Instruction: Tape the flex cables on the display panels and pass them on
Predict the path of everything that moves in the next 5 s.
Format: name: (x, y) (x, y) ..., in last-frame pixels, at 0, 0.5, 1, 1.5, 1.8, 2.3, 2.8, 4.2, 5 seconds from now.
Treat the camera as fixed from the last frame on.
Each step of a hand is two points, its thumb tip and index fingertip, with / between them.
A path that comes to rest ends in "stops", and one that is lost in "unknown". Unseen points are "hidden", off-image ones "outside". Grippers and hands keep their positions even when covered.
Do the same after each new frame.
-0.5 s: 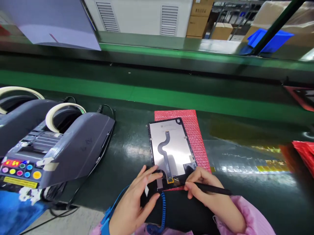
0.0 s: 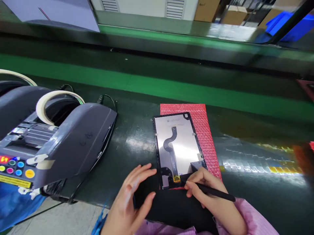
black tweezers: (210, 191) (210, 191) (210, 192) (218, 188) (238, 191) (230, 182) (182, 144) (198, 106) (216, 117)
display panel with flex cable: (179, 150) (179, 150) (179, 150) (179, 150) (179, 150) (179, 150) (179, 150) (179, 126) (181, 47)
red bubble wrap bag: (190, 144) (190, 144) (190, 144) (190, 144) (190, 144) (190, 144) (190, 144) (189, 126) (188, 54)
display panel with flex cable: (300, 89) (300, 89) (300, 89) (300, 89) (300, 89) (300, 89) (300, 89) (300, 89) (268, 77)
red bubble wrap bag: (308, 90) (308, 90) (308, 90) (308, 90) (308, 90) (308, 90) (308, 90) (308, 90) (269, 79)
white tape strip: (134, 199) (152, 207) (156, 209) (183, 215) (194, 194) (189, 184) (168, 153) (167, 126) hidden
left hand: (144, 189)/(153, 175) (157, 193)/(162, 181) (159, 192)/(163, 181) (163, 190)/(181, 200) (171, 198)/(190, 186) (168, 207)/(179, 185) (153, 171)/(164, 159) (154, 144)/(166, 132) (160, 99)/(157, 93)
right hand: (186, 181)/(193, 188) (185, 181)/(192, 189) (185, 183)/(193, 189) (192, 178)/(196, 182) (222, 179)/(213, 175) (191, 171)/(212, 174) (164, 144)/(176, 143) (190, 109)/(200, 104) (234, 78)/(239, 75)

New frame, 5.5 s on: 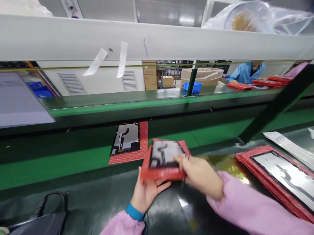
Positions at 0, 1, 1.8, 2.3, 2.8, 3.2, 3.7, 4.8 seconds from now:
black tweezers: (184, 176) (223, 233) outside (226, 234) outside outside outside outside
display panel with flex cable: (167, 155) (149, 211) (148, 207) (148, 207) (153, 214) (157, 215) stops
red bubble wrap bag: (164, 162) (157, 231) (156, 230) (156, 230) outside stops
small yellow tape piece: hidden (196, 225) (197, 224) (196, 226) outside outside outside outside
left hand: (145, 165)/(162, 167) outside/(193, 233) outside/(197, 226) outside/(196, 224) outside outside outside outside
right hand: (180, 170)/(174, 162) (202, 225)/(210, 233) (204, 227)/(211, 232) (205, 228)/outside outside outside outside outside

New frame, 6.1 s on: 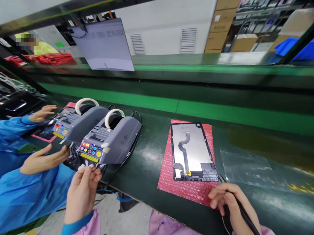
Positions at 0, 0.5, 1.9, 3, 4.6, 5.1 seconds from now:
black tweezers: (239, 206) (226, 211) (251, 193) (189, 139) hidden hidden
display panel with flex cable: (192, 151) (192, 151) (192, 151) (192, 151) (197, 99) (211, 84)
red bubble wrap bag: (187, 162) (187, 162) (187, 162) (187, 162) (190, 108) (197, 88)
white tape strip: (85, 168) (165, 185) (194, 207) (178, 149) hidden hidden
left hand: (94, 162)/(91, 169) (165, 187)/(165, 195) (196, 219)/(190, 218) (171, 163)/(179, 156) (176, 135)/(176, 126) unknown
right hand: (226, 192)/(217, 192) (205, 199)/(198, 198) (249, 182)/(230, 182) (176, 145)/(187, 140) (206, 94)/(209, 94) (298, 97)/(295, 98)

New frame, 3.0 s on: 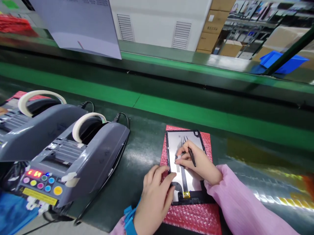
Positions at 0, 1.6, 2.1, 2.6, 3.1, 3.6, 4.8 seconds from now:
black tweezers: (190, 153) hidden hidden (307, 114) outside outside outside
display panel with flex cable: (188, 166) (197, 104) (213, 89) stops
red bubble wrap bag: (189, 180) (190, 114) (201, 92) stops
display panel with flex cable: hidden outside outside (296, 99) (208, 163) hidden (219, 167)
red bubble wrap bag: hidden outside outside (297, 98) (218, 164) hidden (226, 166)
left hand: (169, 186)/(179, 176) (173, 146)/(172, 133) unknown
right hand: (175, 162)/(187, 154) (206, 99)/(208, 99) (284, 111)/(282, 111) (306, 113)/(297, 103) outside/(296, 171) outside/(300, 194) (302, 211)/(299, 222)

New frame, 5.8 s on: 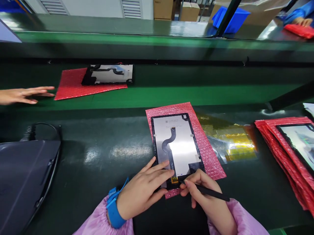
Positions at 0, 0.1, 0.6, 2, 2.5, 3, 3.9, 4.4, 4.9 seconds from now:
black tweezers: (205, 190) (205, 190) (206, 191) hidden hidden hidden outside (216, 221) (195, 169)
white tape strip: hidden hidden hidden hidden outside outside outside outside (172, 177)
left hand: (163, 187)/(177, 173) (163, 188)/(178, 175) (164, 188)/(177, 177) outside outside outside outside (153, 205)/(157, 185) (170, 189)/(171, 181)

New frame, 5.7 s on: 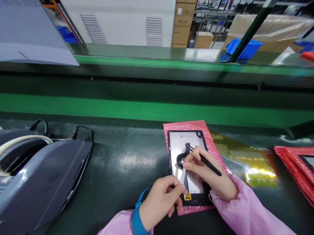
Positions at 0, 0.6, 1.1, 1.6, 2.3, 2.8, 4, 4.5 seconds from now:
black tweezers: (205, 161) (196, 154) (195, 150) (194, 150) (198, 141) (202, 131) outside outside
display panel with flex cable: (190, 168) (190, 168) (190, 168) (190, 168) (190, 168) (191, 166) (184, 91) (184, 91)
red bubble wrap bag: (196, 164) (196, 164) (196, 164) (196, 164) (196, 164) (192, 167) (181, 98) (181, 98)
white tape strip: (183, 176) (178, 166) (179, 163) (179, 163) (178, 160) hidden hidden hidden
left hand: (189, 184)/(184, 194) (175, 174)/(185, 178) (164, 177)/(174, 181) (163, 180)/(176, 178) (176, 189)/(181, 181) (176, 202)/(184, 177) unknown
right hand: (183, 163)/(200, 163) (178, 156)/(191, 154) (178, 155)/(191, 151) (177, 156)/(190, 151) (177, 147)/(192, 141) (196, 133)/(206, 129) outside outside

